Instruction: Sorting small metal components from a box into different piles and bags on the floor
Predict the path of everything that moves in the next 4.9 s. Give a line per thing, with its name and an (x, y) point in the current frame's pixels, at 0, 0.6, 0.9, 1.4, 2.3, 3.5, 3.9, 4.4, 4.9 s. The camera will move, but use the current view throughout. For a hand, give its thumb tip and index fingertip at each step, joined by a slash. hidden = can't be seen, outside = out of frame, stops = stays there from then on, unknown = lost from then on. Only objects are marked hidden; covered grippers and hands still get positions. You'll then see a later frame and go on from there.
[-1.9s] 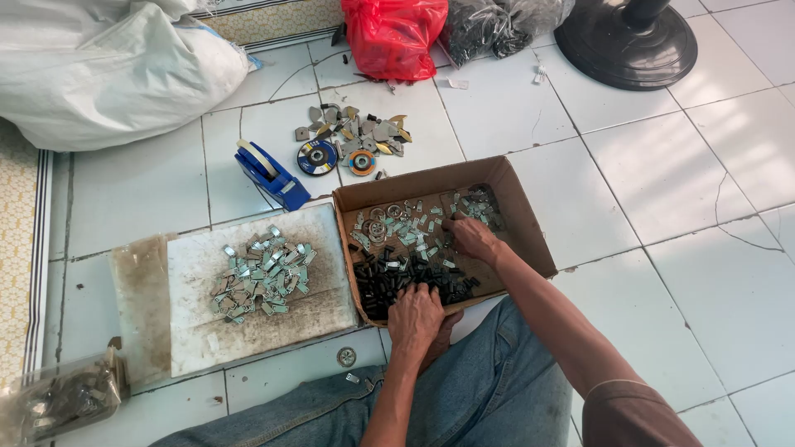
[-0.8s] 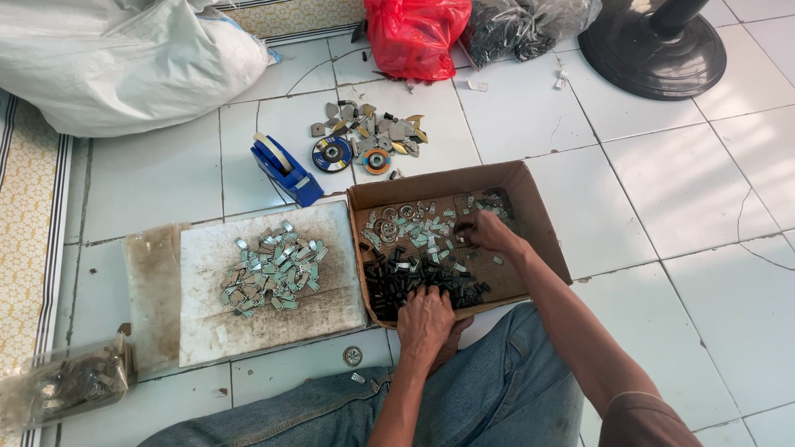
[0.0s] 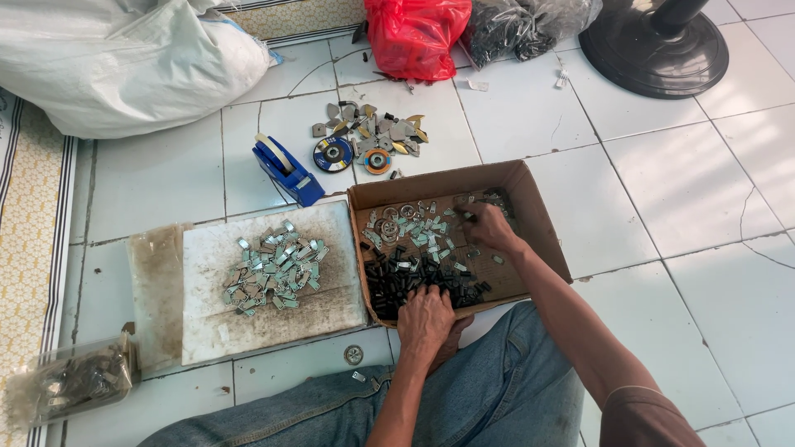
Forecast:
handful of small silver metal clips: (450, 223) (461, 219) (474, 221) (472, 215) (461, 212) (438, 219) (431, 218) (436, 222) (439, 228)
left hand: (445, 293)/(436, 297) (445, 291)/(437, 295) (445, 292)/(437, 296) (446, 294)/(434, 301) (445, 297)/(434, 302) (428, 227)/(415, 217) (426, 223)/(424, 212) (416, 211)/(419, 205) (420, 213)/(421, 210)
right hand: (461, 226)/(456, 210) (475, 242)/(473, 235) (502, 257)/(498, 254) (495, 236)/(496, 238) (482, 207)/(484, 205) (455, 206)/(459, 200) (437, 217)/(435, 215) (456, 197)/(447, 200) (463, 200)/(455, 197)

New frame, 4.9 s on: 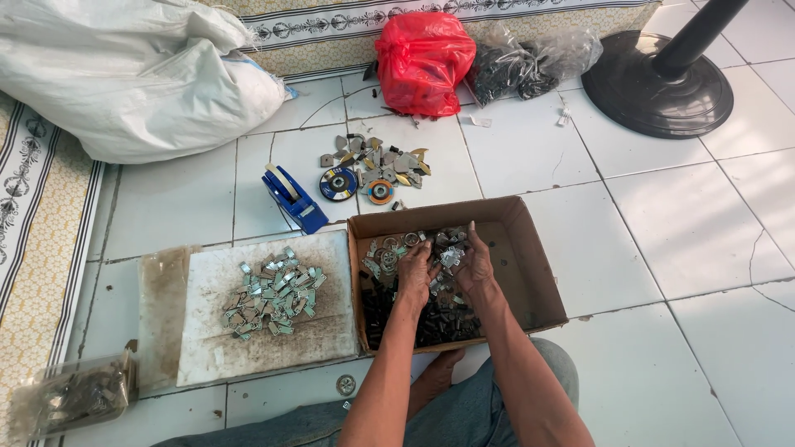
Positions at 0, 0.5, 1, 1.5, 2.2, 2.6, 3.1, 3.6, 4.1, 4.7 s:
handful of small silver metal clips: (447, 258) (446, 247) (444, 251) (444, 250) (434, 251) (432, 251) (435, 255) (282, 294) hidden hidden
left hand: (428, 244)/(430, 240) (447, 247)/(442, 234) (429, 238)/(433, 238) (430, 237)/(433, 237) (418, 237)/(419, 237) (407, 239)/(409, 241) (431, 252)/(422, 250) (262, 303)/(276, 303) (313, 294)/(322, 285) (441, 313)/(438, 285)
right hand: (472, 231)/(464, 228) (460, 231)/(458, 233) (458, 231)/(458, 228) (460, 235)/(458, 232) (437, 237)/(438, 237) (443, 234)/(445, 235) (442, 232)/(444, 230) (263, 274)/(269, 272) (412, 266)/(411, 254) (454, 272)/(449, 241)

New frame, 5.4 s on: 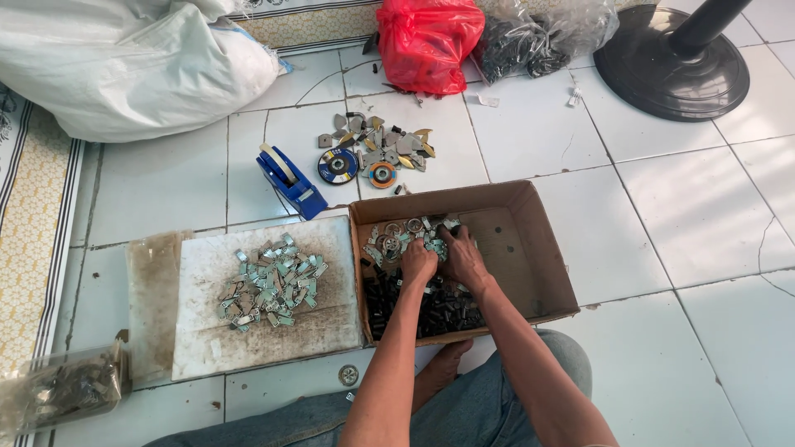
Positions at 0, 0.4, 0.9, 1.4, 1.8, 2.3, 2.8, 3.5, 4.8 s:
handful of small silver metal clips: (435, 243) (424, 249) (424, 257) (429, 256) (440, 249) (432, 249) (271, 292) (297, 269) hidden
left hand: (429, 252)/(422, 241) (404, 253)/(412, 238) (405, 262)/(416, 251) (412, 253)/(416, 246) (429, 240)/(431, 234) (431, 244)/(429, 243) (270, 295)/(269, 281) (301, 278)/(289, 261) (397, 277)/(397, 267)
right hand: (441, 264)/(440, 232) (432, 269)/(433, 237) (441, 268)/(437, 252) (438, 248)/(445, 241) (444, 237)/(446, 232) (437, 239)/(440, 237) (270, 279)/(269, 275) (370, 247)/(366, 242) (432, 262)/(425, 260)

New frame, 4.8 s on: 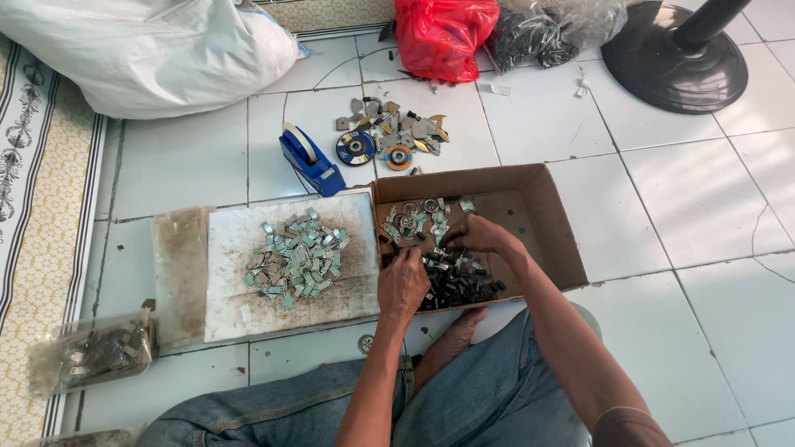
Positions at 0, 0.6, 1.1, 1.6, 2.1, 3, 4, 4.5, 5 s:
right hand: (451, 246)/(444, 244) (444, 261)/(436, 261) (452, 264)/(448, 261) (442, 256)/(430, 253) (445, 253)/(444, 253) (427, 254)/(422, 250) (447, 258)/(451, 248) (474, 261)/(479, 255) (462, 257)/(467, 249)

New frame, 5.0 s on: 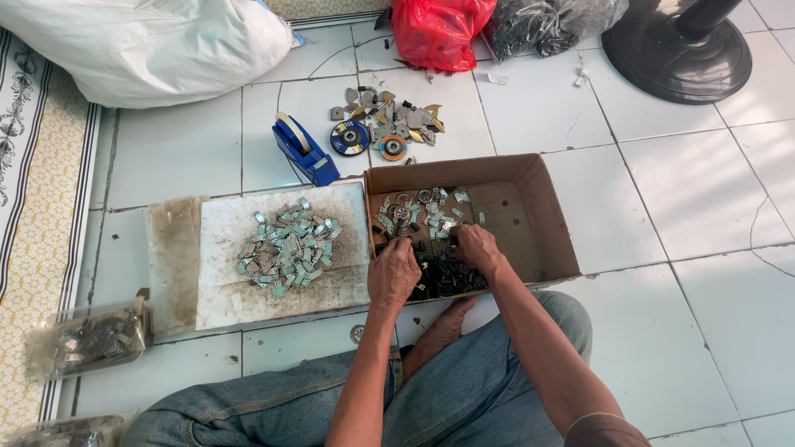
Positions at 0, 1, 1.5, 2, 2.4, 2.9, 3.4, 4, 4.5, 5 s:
right hand: (454, 249)/(460, 241) (457, 214)/(453, 207) (460, 238)/(456, 233) (462, 233)/(464, 225) (454, 242)/(457, 236) (456, 242)/(465, 239) (458, 242)/(462, 237) (441, 247)/(444, 243) (433, 258)/(432, 254) (428, 250)/(424, 247)

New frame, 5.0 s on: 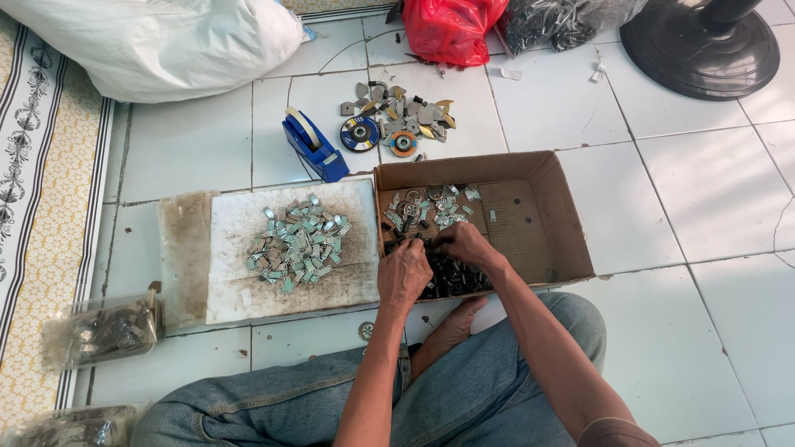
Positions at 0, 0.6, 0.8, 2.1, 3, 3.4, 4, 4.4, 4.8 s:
handful of small silver metal clips: (447, 211) (447, 211) (447, 211) (448, 206) (433, 209) (460, 199) (419, 197) (303, 240) (300, 235)
left hand: (419, 250)/(421, 249) (420, 250)/(422, 248) (421, 251)/(422, 248) (435, 233)/(438, 205) (416, 223)/(423, 213) (448, 209)/(446, 204) (422, 194)/(415, 186) (301, 245)/(295, 245) (279, 249)/(269, 245)
right hand: (438, 250)/(434, 247) (455, 234)/(450, 228) (463, 225)/(454, 214) (453, 218)/(455, 187) (457, 211)/(455, 204) (472, 189)/(481, 184) (421, 187)/(426, 178) (296, 234)/(301, 225) (318, 222)/(312, 203)

